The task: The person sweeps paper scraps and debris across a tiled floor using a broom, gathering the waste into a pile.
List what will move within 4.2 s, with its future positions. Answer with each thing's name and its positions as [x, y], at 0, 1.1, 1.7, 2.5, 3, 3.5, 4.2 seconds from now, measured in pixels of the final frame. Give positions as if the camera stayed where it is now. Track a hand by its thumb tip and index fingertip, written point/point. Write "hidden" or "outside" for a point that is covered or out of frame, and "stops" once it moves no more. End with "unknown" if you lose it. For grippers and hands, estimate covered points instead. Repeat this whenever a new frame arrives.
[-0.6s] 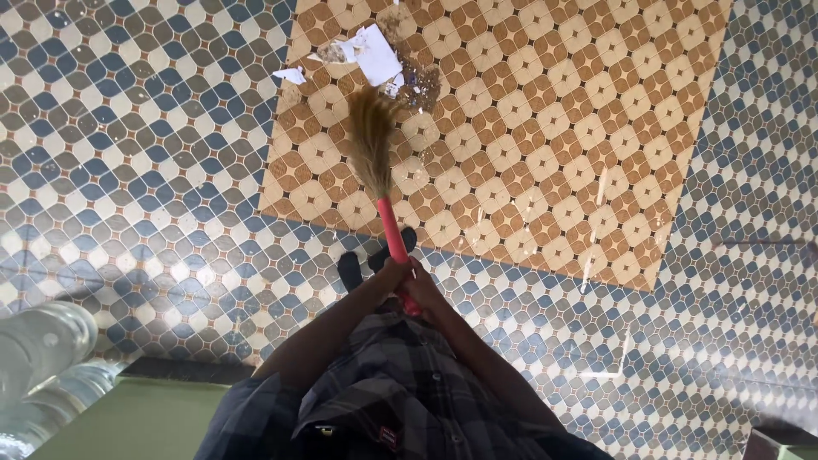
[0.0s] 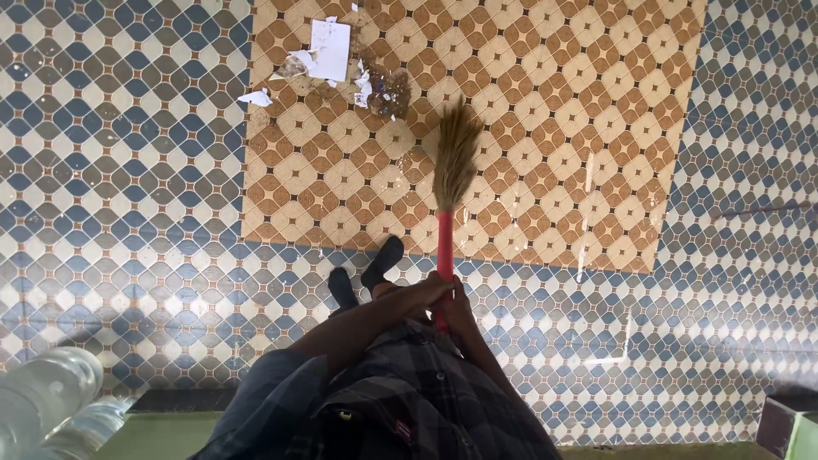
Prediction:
grass broom with red handle: [446, 215] [377, 157] [431, 153] [367, 128] [405, 134] [342, 128] [368, 77]
white rectangular paper sheet: [330, 50] [330, 16] [312, 5] outside outside stops
crumpled off-white paper: [294, 65] [284, 21] [247, 7] stops
torn white paper scrap: [363, 88] [282, 79] stops
brown dirt and small debris: [390, 93] [390, 93] [390, 93] [323, 55] [286, 21] [278, 11] [290, 46]
left hand: [461, 279]/[452, 282] [422, 234]/[412, 227] [457, 234]/[443, 229] [414, 193]/[404, 200] [436, 214]/[423, 213] [390, 200]/[380, 205] [413, 178]/[401, 175]
right hand: [433, 299]/[449, 276] [409, 262]/[416, 219] [437, 249]/[452, 220] [396, 214]/[402, 183] [410, 227]/[425, 197] [375, 218]/[380, 180] [392, 186]/[407, 151]

